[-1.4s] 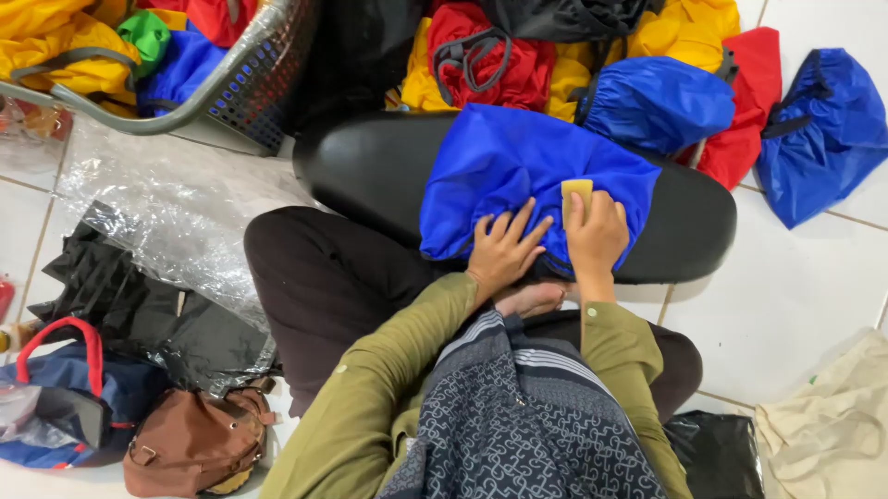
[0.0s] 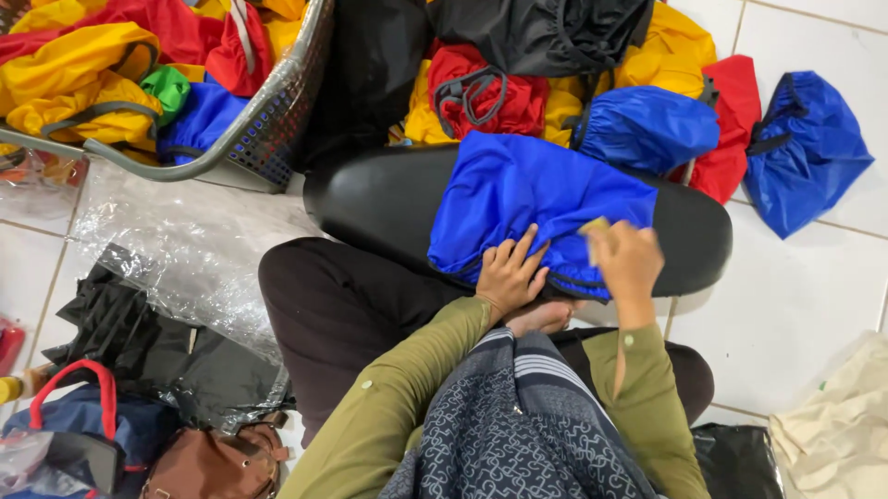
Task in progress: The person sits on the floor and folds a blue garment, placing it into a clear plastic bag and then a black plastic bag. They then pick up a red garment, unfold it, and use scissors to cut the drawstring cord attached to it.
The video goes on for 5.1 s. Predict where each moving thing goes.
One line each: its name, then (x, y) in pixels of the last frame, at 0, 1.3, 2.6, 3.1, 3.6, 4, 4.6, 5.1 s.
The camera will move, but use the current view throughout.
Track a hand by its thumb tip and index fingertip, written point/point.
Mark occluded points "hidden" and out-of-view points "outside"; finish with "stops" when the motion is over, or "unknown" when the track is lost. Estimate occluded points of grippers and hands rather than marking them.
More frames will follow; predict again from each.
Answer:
blue fabric garment: (538, 211) (511, 201) (514, 203) (509, 200) (473, 203) (478, 189) stops
yellow sponge: (597, 236) (521, 262) (534, 221) (573, 254) (471, 255) (426, 228) (427, 205) (425, 221)
left hand: (546, 268)/(548, 243) (533, 292)/(533, 272) (524, 265)/(533, 257) (553, 321)/(530, 250) (453, 274)/(414, 253) (427, 256)/(427, 228) (430, 253)/(409, 228) (431, 253)/(412, 227)
right hand: (590, 233)/(616, 243) (520, 249)/(533, 259) (528, 230)/(553, 242) (590, 240)/(589, 242) (476, 249)/(490, 264) (425, 237)/(444, 235) (422, 217)/(436, 208) (426, 233)/(430, 225)

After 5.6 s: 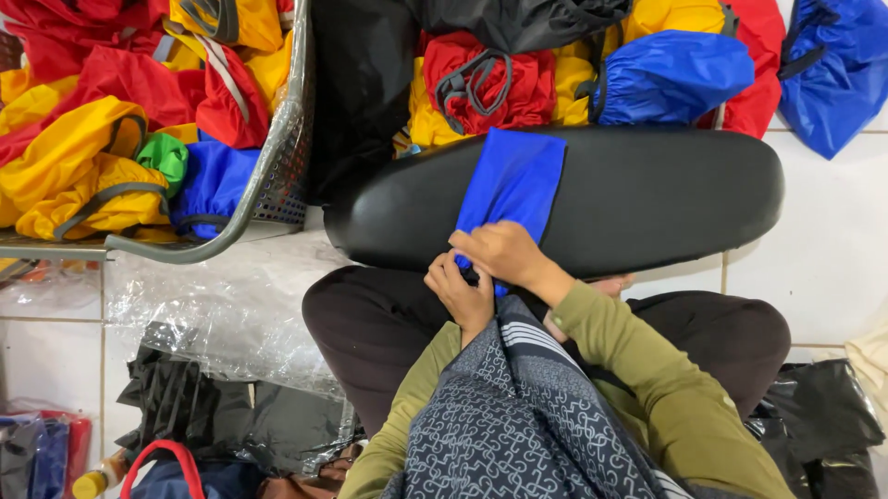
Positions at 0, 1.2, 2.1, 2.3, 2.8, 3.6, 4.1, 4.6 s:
blue fabric garment: (512, 190) (562, 216) (582, 217) (598, 217) (570, 233) (570, 232) (572, 239) (567, 240)
yellow sponge: hidden (606, 152) (644, 193) stops
left hand: (474, 267)/(456, 252) (558, 287)/(560, 284) (567, 294)/(569, 297) (586, 316)/(599, 283) (554, 280)/(527, 279) (543, 281)/(548, 272) (572, 221)/(579, 196) (569, 224)/(559, 210)
right hand: (457, 250)/(450, 235) (607, 142)/(624, 137) (551, 315)/(549, 261) (571, 288)/(566, 264) (558, 298)/(587, 250) (545, 316)/(554, 266) (576, 234)/(578, 228) (590, 234)/(591, 213)

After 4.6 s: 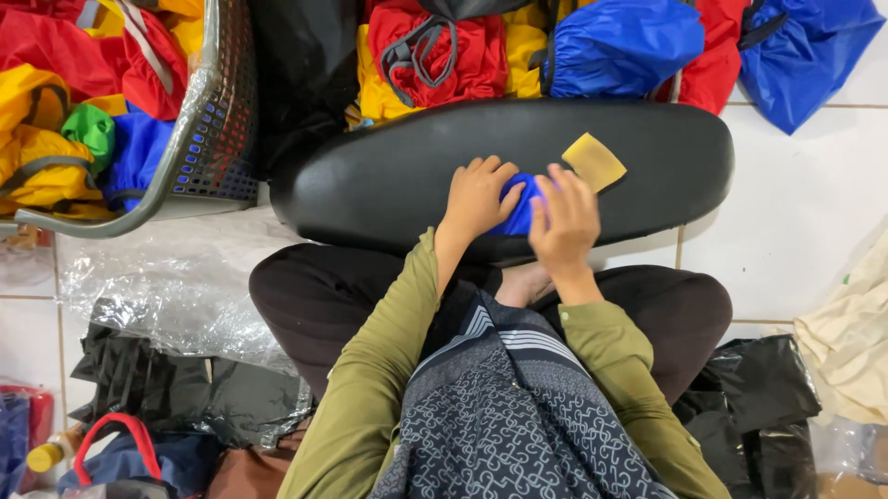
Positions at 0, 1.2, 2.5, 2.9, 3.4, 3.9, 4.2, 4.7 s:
blue fabric garment: (518, 205) (494, 215) (495, 212) (497, 216) (539, 225) (490, 207) (501, 209) (487, 206)
clear plastic bag: hidden hidden (187, 332) (387, 98) (399, 111) (398, 113) (392, 108) (425, 119)
left hand: (522, 189)/(514, 175) (265, 286)/(248, 279) (270, 281)/(271, 269) (470, 191)/(463, 169) (454, 195)/(459, 186) (444, 187)/(439, 173) (436, 168)/(435, 167) (464, 187)/(447, 157)
right hand: (536, 197)/(538, 176) (494, 217)/(518, 194) (492, 212)/(512, 192) (494, 216)/(515, 193) (542, 218)/(557, 205) (492, 195)/(503, 158) (502, 197)/(514, 162) (519, 210)/(536, 193)

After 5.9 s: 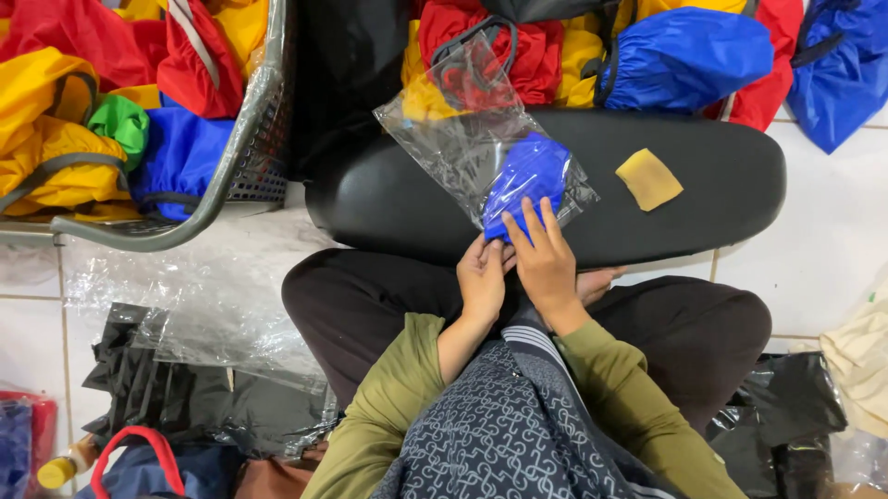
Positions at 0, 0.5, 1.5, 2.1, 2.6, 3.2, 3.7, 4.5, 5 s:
blue fabric garment: (524, 187) (515, 191) (513, 186) (505, 178) (501, 209) (464, 159) (464, 154) (472, 151) (469, 159)
clear plastic bag: (483, 143) (474, 143) (476, 144) (479, 140) (483, 181) (477, 188) (488, 193) (519, 206) (500, 195)
left hand: (502, 239)/(497, 223) (495, 248)/(487, 239) (507, 254)/(499, 250) (510, 258)/(500, 246) (519, 294)/(510, 272) (514, 287)/(512, 277) (514, 295)/(516, 283) (521, 194)/(520, 142) (476, 239)/(498, 218)
right hand: (519, 235)/(505, 213) (496, 262)/(490, 228) (518, 239)/(497, 226) (505, 240)/(492, 222) (507, 271)/(493, 245) (463, 231)/(450, 190) (480, 230)/(487, 180) (599, 273)/(633, 244) (528, 160)/(545, 125)

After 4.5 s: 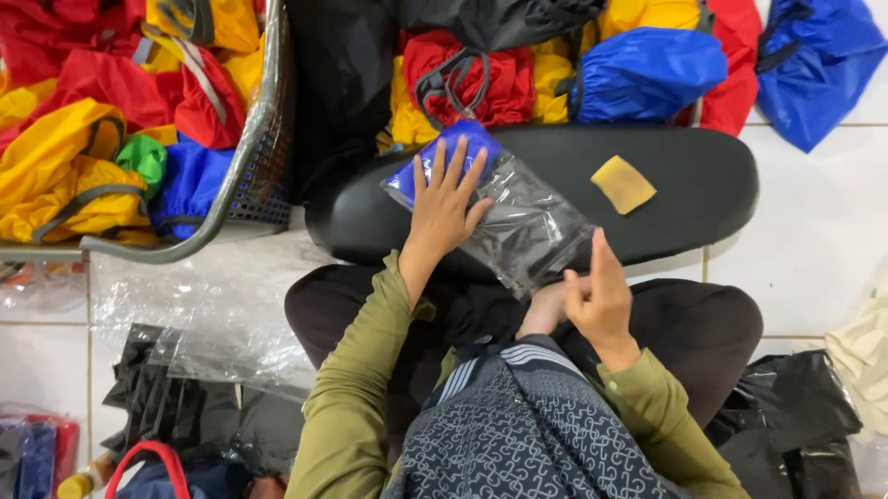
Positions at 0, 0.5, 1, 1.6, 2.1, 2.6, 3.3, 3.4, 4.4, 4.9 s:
blue fabric garment: (444, 164) (444, 172) (507, 190) (507, 219) (500, 214) (501, 210) (503, 195) (502, 199) (512, 218) (512, 228)
clear plastic bag: (491, 211) (475, 204) (518, 237) (517, 253) (506, 191) (504, 185) (503, 173) (503, 177) (512, 220) (512, 228)
left hand: (493, 200)/(486, 152) (455, 245)/(473, 224) (484, 249)/(491, 236) (470, 254)/(474, 247) (454, 233)/(436, 220) (523, 219)/(531, 185) (519, 212)/(527, 174) (517, 212)/(513, 167) (472, 246)/(480, 231) (466, 231)/(457, 218)
right hand: (569, 269)/(594, 238) (501, 171)/(514, 139) (586, 233)/(584, 210) (548, 253)/(541, 253) (546, 209)/(548, 216) (539, 210)/(543, 180) (514, 202)/(532, 160) (515, 203)/(533, 162) (546, 238)/(555, 241) (551, 231)/(557, 245)

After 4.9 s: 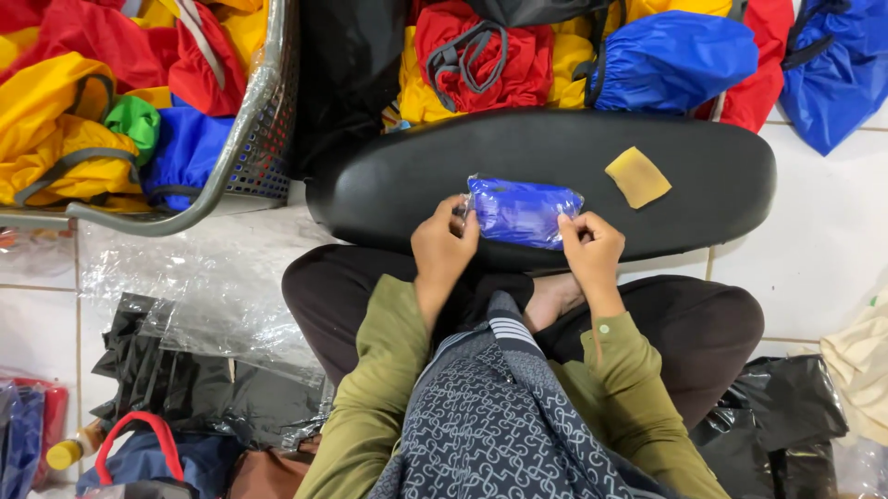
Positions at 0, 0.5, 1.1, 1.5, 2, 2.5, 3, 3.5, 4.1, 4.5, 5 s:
blue fabric garment: (523, 213) (521, 214) (508, 200) (510, 210) (515, 210) (515, 214) (517, 218) (517, 217) (580, 234) (591, 196) (572, 206)
clear plastic bag: (523, 213) (516, 214) (504, 201) (507, 210) (511, 210) (510, 215) (512, 219) (517, 217) (580, 234) (588, 194) (572, 204)
black plastic bag: hidden hidden hidden hidden (253, 399) (268, 399) (197, 390) (420, 150) (463, 162) stops
left hand: (475, 214)/(467, 200) (534, 209)/(536, 170) (529, 209)/(529, 169) (483, 197)/(474, 162) (339, 407)/(292, 381) (244, 410)/(232, 403) (130, 393)/(130, 393) (493, 206)/(507, 172) (525, 220)/(509, 179) (511, 184)/(506, 182) (530, 187)/(526, 185)
right hand: (562, 219)/(567, 235) (558, 211)/(580, 179) (517, 213)/(526, 164) (520, 206)/(526, 165) (524, 205)/(528, 172) (528, 209)/(532, 180) (529, 213)/(534, 184) (529, 210)/(533, 177) (595, 229)/(607, 206) (603, 200)/(620, 182) (584, 208)/(596, 186)

